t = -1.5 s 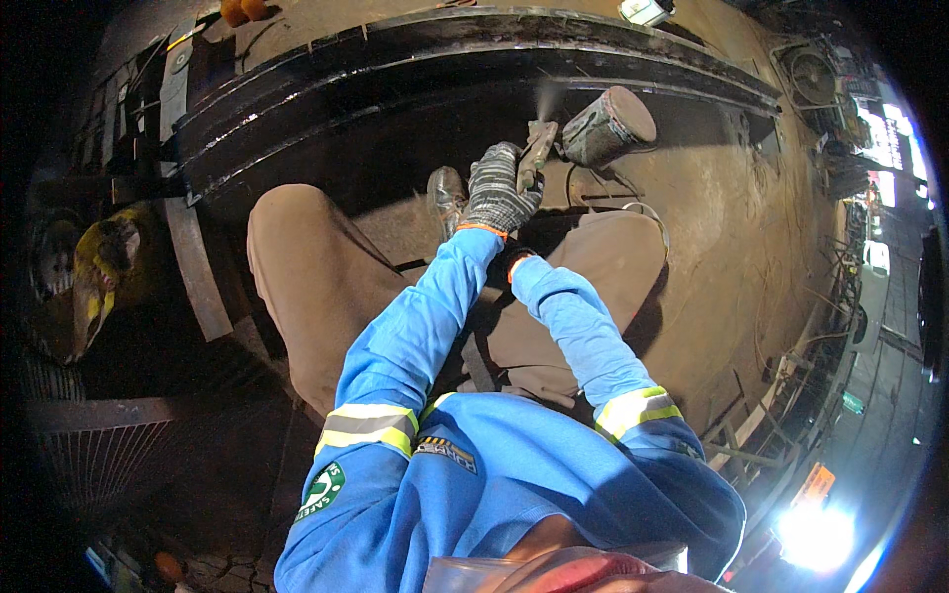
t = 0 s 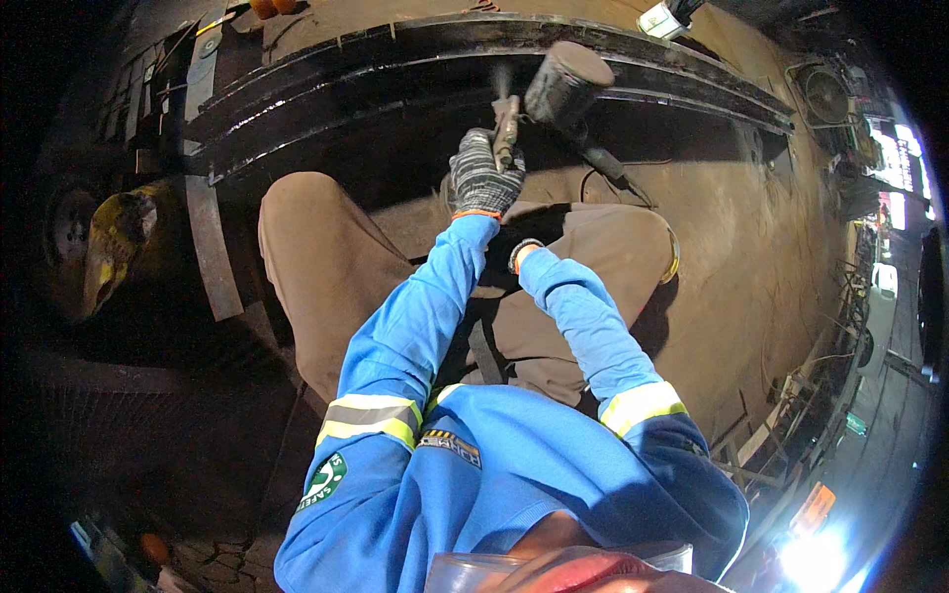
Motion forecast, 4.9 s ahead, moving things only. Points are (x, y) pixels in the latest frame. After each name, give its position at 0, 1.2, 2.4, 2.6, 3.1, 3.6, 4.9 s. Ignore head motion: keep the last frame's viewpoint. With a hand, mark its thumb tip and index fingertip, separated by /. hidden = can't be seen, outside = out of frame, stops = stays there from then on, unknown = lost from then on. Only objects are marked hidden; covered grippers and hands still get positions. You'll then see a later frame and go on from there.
paint spray gun with cup: (529, 114) (409, 109) (419, 89) (431, 91) (536, 118) (425, 90) (547, 118)
round spray gun cup lid: (581, 64) (413, 43) (434, 6) (456, 17) (606, 76) (449, 15) (605, 72)
left hand: (510, 156)/(490, 142) (429, 147)/(407, 151) (423, 131)/(391, 127) (435, 135)/(409, 131) (501, 152)/(493, 129) (429, 136)/(401, 131) (522, 156)/(504, 138)
right hand: (473, 256)/(474, 237) (466, 255)/(467, 241) (464, 254)/(457, 246) (459, 255)/(454, 237) (468, 249)/(469, 244) (459, 256)/(456, 233) (480, 262)/(481, 237)

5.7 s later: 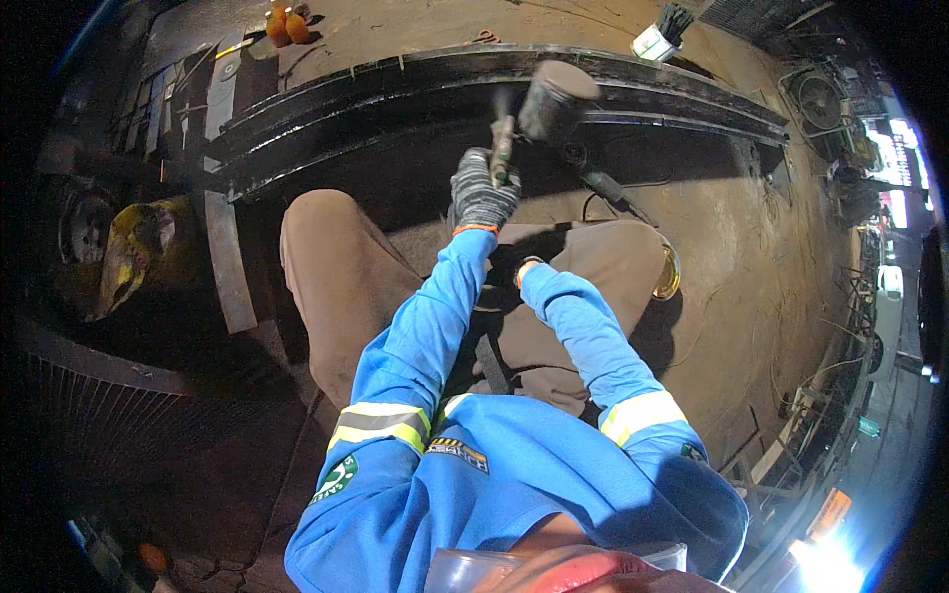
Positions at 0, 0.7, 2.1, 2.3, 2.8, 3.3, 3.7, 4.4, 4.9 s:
paint spray gun with cup: (523, 127) (452, 124) (494, 158) (495, 167) (466, 155) (484, 159) (476, 157) (473, 145) (468, 155)
round spray gun cup lid: (568, 80) (475, 61) (569, 134) (567, 151) (669, 123) (571, 135) (564, 126) (536, 99) (516, 117)
left hand: (505, 174)/(489, 162) (459, 168)/(432, 161) (476, 197)/(470, 165) (468, 202)/(468, 172) (453, 196)/(445, 167) (454, 200)/(453, 170) (449, 204)/(442, 169) (454, 190)/(440, 153) (460, 191)/(440, 159)
right hand: (484, 290)/(480, 268) (471, 281)/(465, 263) (560, 161)/(575, 106) (575, 182)/(560, 107) (675, 179)/(680, 77) (588, 182)/(544, 84) (578, 171)/(529, 85) (530, 133)/(506, 49) (516, 148)/(508, 76)

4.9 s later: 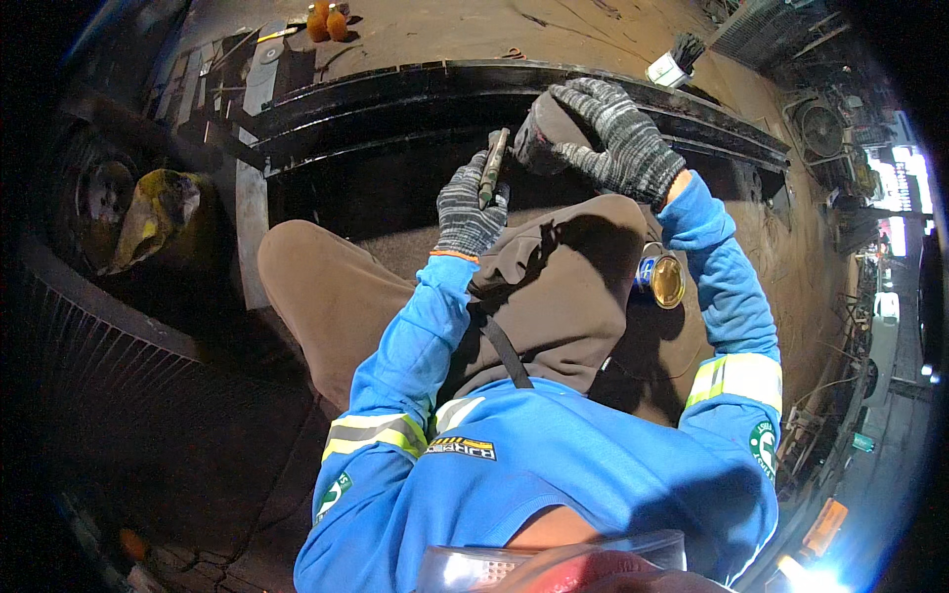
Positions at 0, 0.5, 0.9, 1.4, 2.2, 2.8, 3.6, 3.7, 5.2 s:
paint spray gun with cup: (509, 154) (495, 147) (412, 135) (393, 95) (364, 99) (343, 93) (317, 90) (316, 89) (329, 44)
round spray gun cup lid: (564, 122) (550, 100) (401, 71) (386, 25) (348, 40) (330, 25) (303, 26) (303, 26) outside
blue paint can with gold lid: (661, 279) (661, 279) (661, 279) (661, 279) (676, 276) (658, 314) (646, 315) stops
angle grinder: hidden hidden hidden (622, 191) (622, 191) (622, 191) (622, 191) (622, 191) (596, 321)
left hand: (498, 186)/(483, 155) (485, 171)/(476, 148) (426, 170)/(413, 153) (414, 154)/(408, 149) (383, 155)/(376, 143) (365, 160)/(355, 150) (343, 163)/(333, 152) (344, 163)/(334, 152) (351, 119)/(348, 106)
right hand: (562, 148)/(559, 88) (566, 129)/(579, 62) (643, 201)/(658, 186) (536, 374)/(535, 373) (658, 303)/(673, 301) (664, 308)/(667, 303) (602, 303)/(612, 298) (605, 290)/(617, 283) (554, 341)/(563, 353)

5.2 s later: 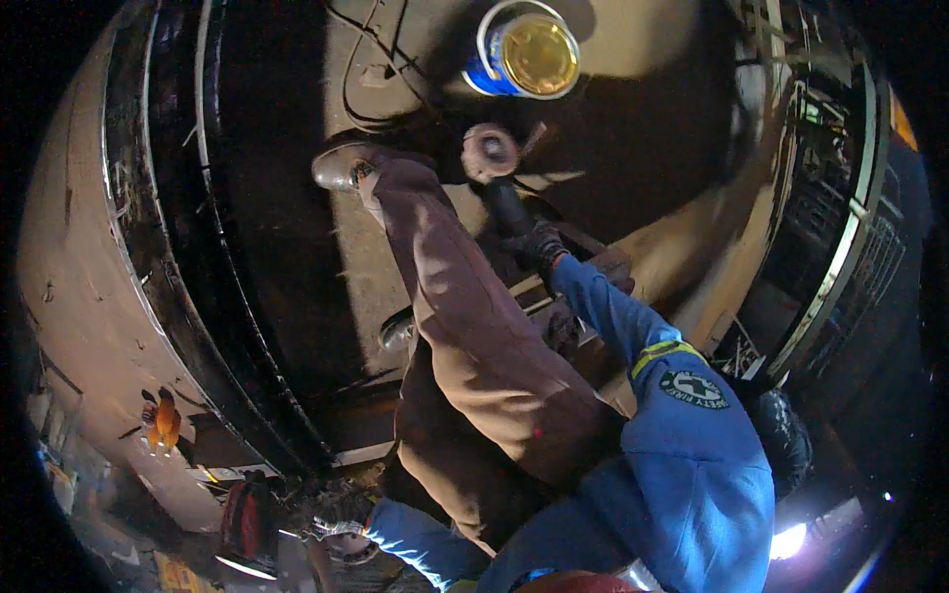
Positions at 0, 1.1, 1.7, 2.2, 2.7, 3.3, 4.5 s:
paint spray gun with cup: (264, 522) (277, 535) (287, 531) (292, 531) (309, 511) (301, 510) (337, 494)
round spray gun cup lid: (246, 566) (263, 581) (273, 574) (276, 568) (291, 538) (280, 543) (336, 548)
blue paint can with gold lid: (525, 59) (525, 59) (525, 59) (525, 59) (525, 59) (518, 60) (549, 156)
angle grinder: (500, 181) (567, 160) stops
black power cord: (371, 82) (362, 95) (361, 102) (314, 80) (663, 278) hidden hidden
left hand: (292, 465)/(280, 468) (319, 483)/(307, 487) (324, 483)/(311, 487) (323, 487)/(309, 490) (341, 480)/(325, 482) (326, 482)/(308, 483) (348, 472)/(339, 473)
right hand: (502, 240)/(516, 210) (413, 139)/(417, 107) (389, 133)/(394, 112) (300, 108)/(311, 111) (720, 348)/(739, 339) (517, 42)/outside (544, 10)/outside

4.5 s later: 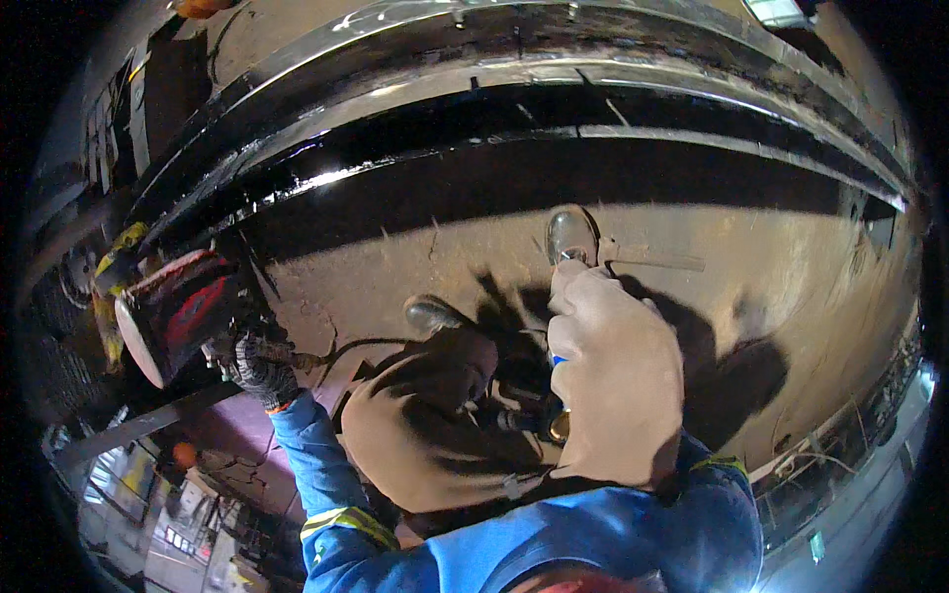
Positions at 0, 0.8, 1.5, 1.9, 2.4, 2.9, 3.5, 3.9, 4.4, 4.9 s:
paint spray gun with cup: (208, 319) (197, 364) (221, 364) (215, 299) (229, 294) (257, 251) (493, 282) (491, 246) (360, 222) (269, 260)
round spray gun cup lid: (139, 341) (133, 387) (148, 367) (150, 293) hidden hidden (639, 264) (632, 209) (379, 103) (198, 169)
blue paint can with gold lid: (560, 400) (552, 374) (552, 374) (552, 374) (552, 374) hidden hidden hidden hidden hidden
long black steel beam: (512, 82) (512, 82) (458, 41) (471, 42) (448, 153) stops
left hand: (247, 330)/(233, 311) (246, 371)/(236, 359) (279, 388)/(268, 377) (272, 336)/(262, 320) (260, 302)/(246, 290) (288, 283)/(273, 270) (459, 317)/(432, 289) (458, 291)/(430, 271) (390, 281)/(353, 279) (337, 303)/(296, 308)
right hand: (655, 364)/(663, 328) (658, 72)/outside (620, 27)/outside (630, 17)/outside (506, 387)/(471, 353) (493, 405)/(465, 375) (532, 352)/(510, 316) (537, 340)/(516, 303) (550, 337)/(526, 306) (556, 363)/(532, 325)

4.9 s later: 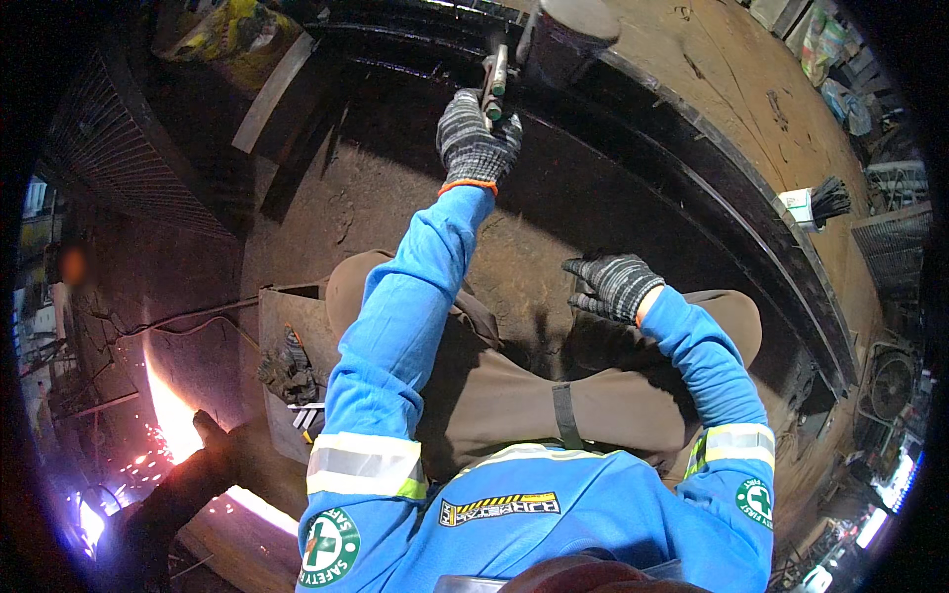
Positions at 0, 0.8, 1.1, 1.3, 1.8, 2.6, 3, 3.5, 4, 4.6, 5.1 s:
paint spray gun with cup: (523, 65) (602, 147) (499, 69) (479, 59) (561, 101) (625, 164) (562, 101) (613, 144) (533, 83) (365, 64) (365, 74)
round spray gun cup lid: (580, 16) (683, 152) (555, 22) (531, 5) (626, 71) (704, 165) (627, 67) (690, 130) (586, 27) outside (340, 9)
left hand: (507, 121)/(481, 102) (551, 167)/(550, 142) (485, 118)/(462, 101) (470, 104)/(445, 86) (528, 142)/(513, 126) (583, 184)/(576, 163) (532, 144)/(518, 118) (574, 170)/(564, 154) (506, 119)/(495, 111) (384, 123)/(381, 103) (388, 124)/(378, 119)
right hand: (575, 300)/(570, 264) (547, 287)/(547, 254) (548, 289)/(549, 258) (546, 287)/(545, 252) (554, 293)/(559, 267) (565, 300)/(569, 270) (562, 299)/(564, 268) (562, 298)/(566, 266) (556, 298)/(561, 266) (710, 162)/(733, 134) (705, 190)/(729, 144)

